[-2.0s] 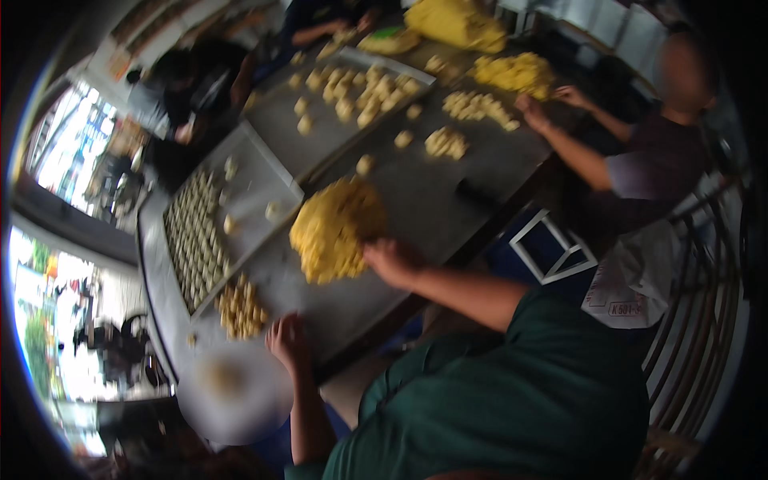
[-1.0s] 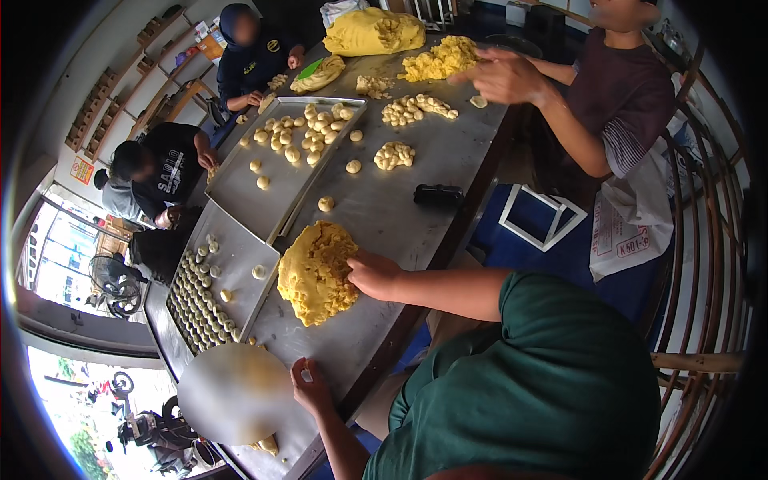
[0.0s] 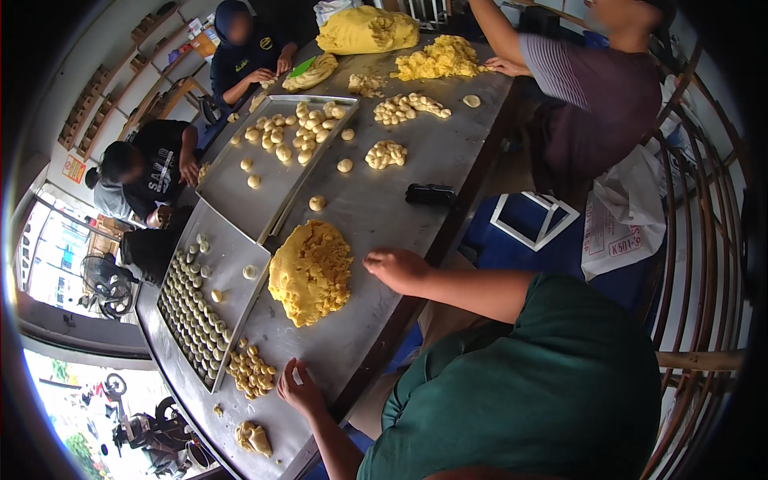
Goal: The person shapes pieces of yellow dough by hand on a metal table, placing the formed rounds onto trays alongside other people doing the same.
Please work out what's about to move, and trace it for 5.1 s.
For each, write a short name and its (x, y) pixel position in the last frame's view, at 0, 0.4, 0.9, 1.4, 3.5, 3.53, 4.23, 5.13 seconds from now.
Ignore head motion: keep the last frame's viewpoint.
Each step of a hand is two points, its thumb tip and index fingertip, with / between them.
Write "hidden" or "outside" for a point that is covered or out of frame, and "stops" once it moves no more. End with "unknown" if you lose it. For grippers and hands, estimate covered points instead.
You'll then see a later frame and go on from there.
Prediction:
pale dough round: hidden hidden hidden hidden (309, 374) (309, 372) (340, 354) (343, 345)
left hand: (300, 364)/(293, 362) (305, 362)/(293, 359) (302, 362)/(294, 360) (307, 360)/(296, 358) (296, 381)/(294, 382) (295, 378)/(296, 380) (363, 363)/(340, 351) (365, 357)/(338, 345)
right hand: (372, 272)/(366, 269) (351, 269)/(353, 266) (361, 275)/(348, 269) (376, 283)/(367, 273) (363, 254)/(352, 245) (365, 254)/(355, 246) (347, 361)/(330, 358) (349, 353)/(333, 353)

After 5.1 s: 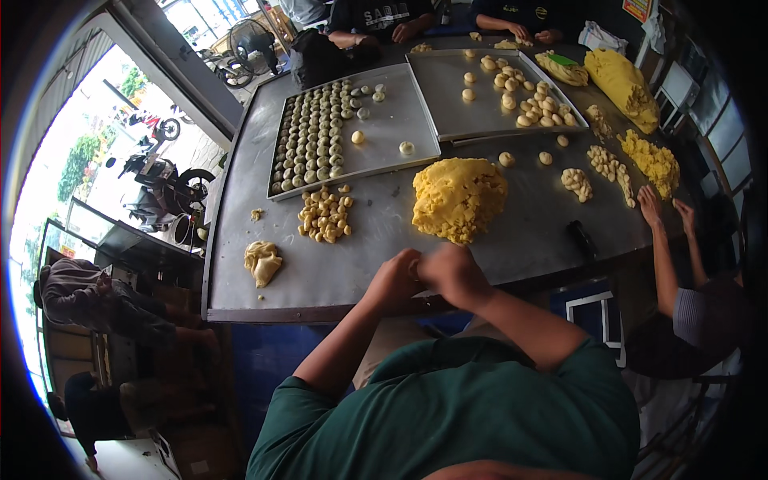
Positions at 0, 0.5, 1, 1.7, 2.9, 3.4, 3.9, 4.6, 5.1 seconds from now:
pale dough round: (415, 270) (412, 266) (416, 260) (405, 253) (421, 117) stops
pale dough round: hidden hidden hidden hidden hidden (372, 283) (373, 275) (374, 264) (374, 262)
left hand: (435, 296)/(425, 267) (428, 285)/(416, 267) (430, 274)/(421, 255) (402, 238)/(390, 207) (391, 269)/(385, 241) (376, 289)/(371, 275) (347, 187)/(330, 187) (384, 259)/(380, 250) (386, 257)/(381, 246)
right hand: (428, 281)/(418, 269) (424, 283)/(417, 273) (418, 273)/(420, 248) (423, 248)/(412, 247) (493, 222)/(496, 208) (487, 223)/(491, 212) (483, 224)/(489, 210) (490, 226)/(488, 218) (486, 230)/(486, 226)

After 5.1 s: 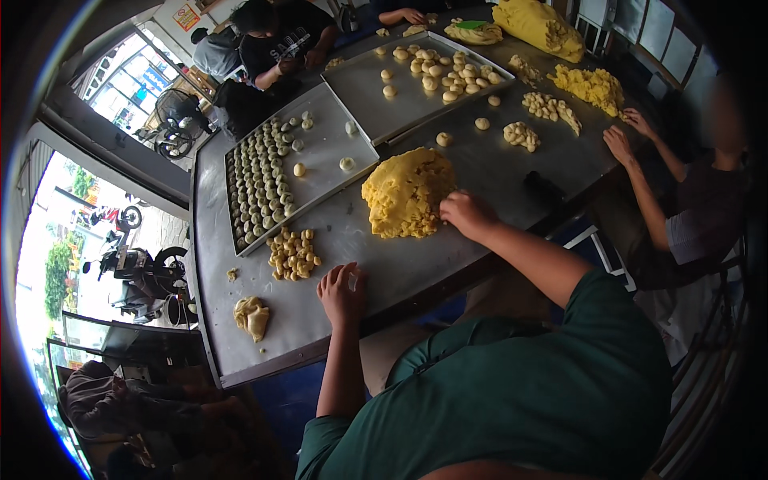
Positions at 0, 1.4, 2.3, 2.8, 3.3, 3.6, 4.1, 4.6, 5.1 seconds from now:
pale dough round: (353, 281) (352, 279) hidden hidden (347, 277) (354, 265) (353, 277) (344, 296) (344, 293)
left hand: (362, 272)/(354, 264) (363, 271)/(355, 261) (360, 272)/(352, 265) (358, 269)/(353, 263) (355, 269)/(346, 256) (358, 264)/(351, 255) (359, 266)/(353, 260) (347, 294)/(343, 292) (352, 237)/(345, 245)
right hand: (448, 212)/(446, 209) (455, 203)/(450, 193) (448, 210)/(442, 200) (456, 210)/(453, 203) (463, 213)/(451, 202) (463, 175)/(459, 167) (451, 244)/(439, 237) (476, 222)/(471, 206) (462, 206)/(461, 184)

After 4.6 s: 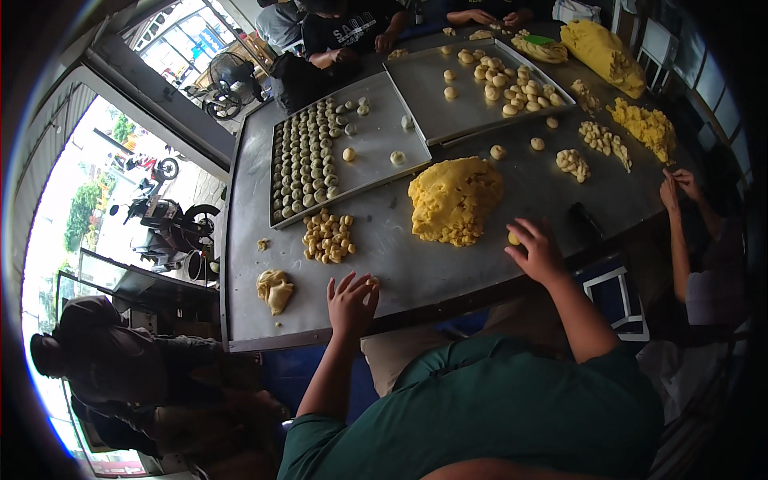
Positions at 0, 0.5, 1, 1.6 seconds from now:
pale dough round: (370, 288) (371, 285) (372, 282) (397, 263)
left hand: (374, 286)/(370, 284) (390, 232)/(381, 238) (360, 270)/(352, 270) (374, 263)/(390, 257)
right hand: (514, 242)/(512, 226) (503, 224)/(506, 202) (488, 256)/(479, 245) (522, 241)/(523, 228)

